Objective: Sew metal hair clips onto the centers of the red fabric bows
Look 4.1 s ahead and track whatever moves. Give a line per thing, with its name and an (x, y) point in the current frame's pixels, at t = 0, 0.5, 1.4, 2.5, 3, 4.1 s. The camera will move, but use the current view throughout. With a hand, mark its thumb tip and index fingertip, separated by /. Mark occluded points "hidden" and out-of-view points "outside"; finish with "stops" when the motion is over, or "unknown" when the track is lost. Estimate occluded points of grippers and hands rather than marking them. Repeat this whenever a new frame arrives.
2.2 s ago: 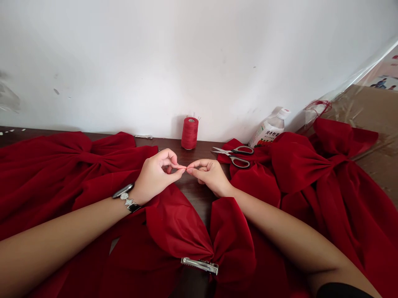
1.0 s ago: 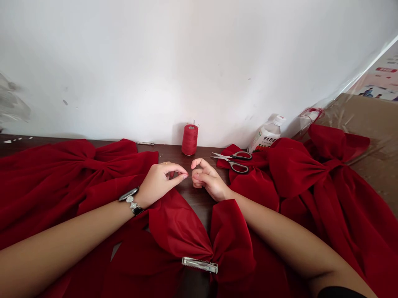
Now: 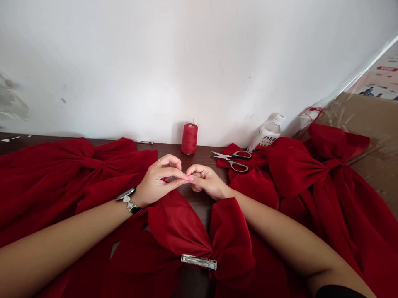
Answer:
sewing needle with red thread: (190, 179) (190, 176) (190, 177) (188, 174) stops
left hand: (188, 178)/(189, 180) (187, 183)/(189, 187) (189, 184)/(188, 187) (189, 170)/(179, 163) (188, 171)/(185, 163) (186, 169)/(181, 161)
right hand: (188, 178)/(187, 179) (189, 173)/(190, 175) (187, 173)/(190, 176) (190, 177)/(192, 178) (190, 176)/(190, 180) (196, 172)/(193, 165)

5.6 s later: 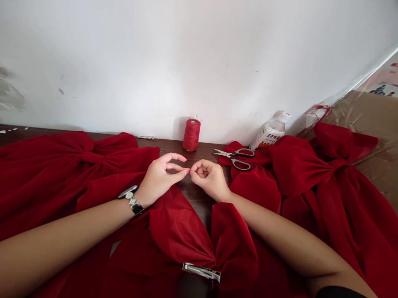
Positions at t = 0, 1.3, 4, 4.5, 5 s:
sewing needle with red thread: (190, 171) (188, 170) (200, 101) (204, 90) (200, 92)
right hand: (191, 174)/(192, 174) (189, 172)/(191, 173) (194, 79)/(206, 103) (202, 69)/(210, 101) (195, 71)/(207, 110)

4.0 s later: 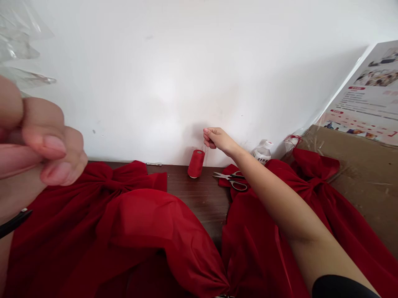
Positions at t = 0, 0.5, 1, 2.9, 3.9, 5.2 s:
red fabric bow with metal hair clip: (196, 261) (196, 261) (196, 261) (196, 261) (198, 172) (182, 203)
sewing needle with red thread: (205, 137) (209, 133) (210, 140) (375, 122) (269, 161) (195, 204)
right hand: (200, 124)/(209, 138) (209, 123)/(213, 139) (208, 132)/(214, 149) (381, 118)/(383, 116) (275, 156)/(271, 157) (197, 205)/(199, 216)

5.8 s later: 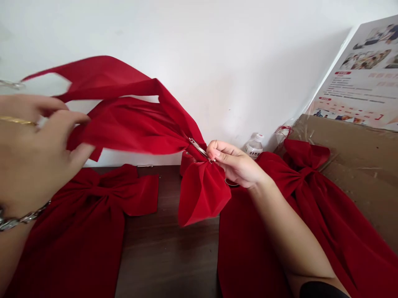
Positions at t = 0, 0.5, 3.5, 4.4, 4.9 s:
red fabric bow with metal hair clip: (180, 145) (165, 152) (148, 158) (158, 160) (149, 157)
sewing needle with red thread: (210, 157) (184, 174) (191, 173) (181, 169) (193, 155)
right hand: (212, 152)/(213, 161) (186, 166)/(182, 176) (197, 172)/(190, 184) (185, 169)/(184, 177) (193, 161)/(192, 158)

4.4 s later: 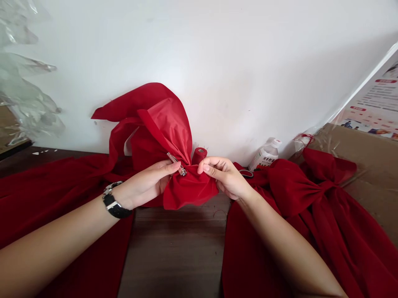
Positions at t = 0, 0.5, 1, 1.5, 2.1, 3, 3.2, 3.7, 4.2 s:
red fabric bow with metal hair clip: (174, 153) (167, 149) (172, 153) (174, 154) (170, 150) (179, 167) (180, 170) stops
sewing needle with red thread: (197, 166) (209, 152) (200, 166) (201, 168) (199, 170) (197, 183) stops
left hand: (183, 163)/(184, 171) (178, 158)/(181, 166) (180, 161)/(175, 172) (179, 164)/(174, 173) (179, 163)/(175, 171) (185, 183)/(184, 187) (187, 184)/(187, 186) (187, 185)/(188, 188) (186, 184)/(184, 188)
right hand: (201, 166)/(199, 174) (210, 158)/(207, 155) (198, 178)/(200, 177) (200, 182)/(204, 182) (200, 184)/(203, 183) (190, 197)/(191, 197) (193, 196)/(193, 196) stops

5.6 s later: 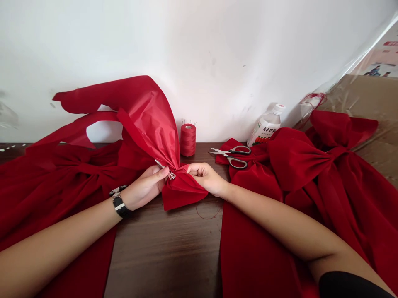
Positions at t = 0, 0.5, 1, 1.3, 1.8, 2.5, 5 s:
red fabric bow with metal hair clip: (167, 157) (166, 156) (166, 157) (166, 157) (167, 157) (167, 159) (157, 152)
sewing needle with red thread: (187, 171) (187, 170) (187, 171) (187, 172) (188, 172) (189, 170) (213, 148)
left hand: (171, 170)/(175, 179) (171, 171)/(174, 179) (170, 172)/(178, 178) (171, 172)/(180, 176) (173, 174)/(179, 174) (175, 173)/(177, 173) (175, 168)/(178, 168)
right hand: (183, 178)/(183, 180) (184, 177)/(185, 179) (183, 179)/(184, 180) (183, 177)/(185, 180) (182, 184)/(184, 181) (180, 181)/(186, 180) (230, 151)/(222, 136)

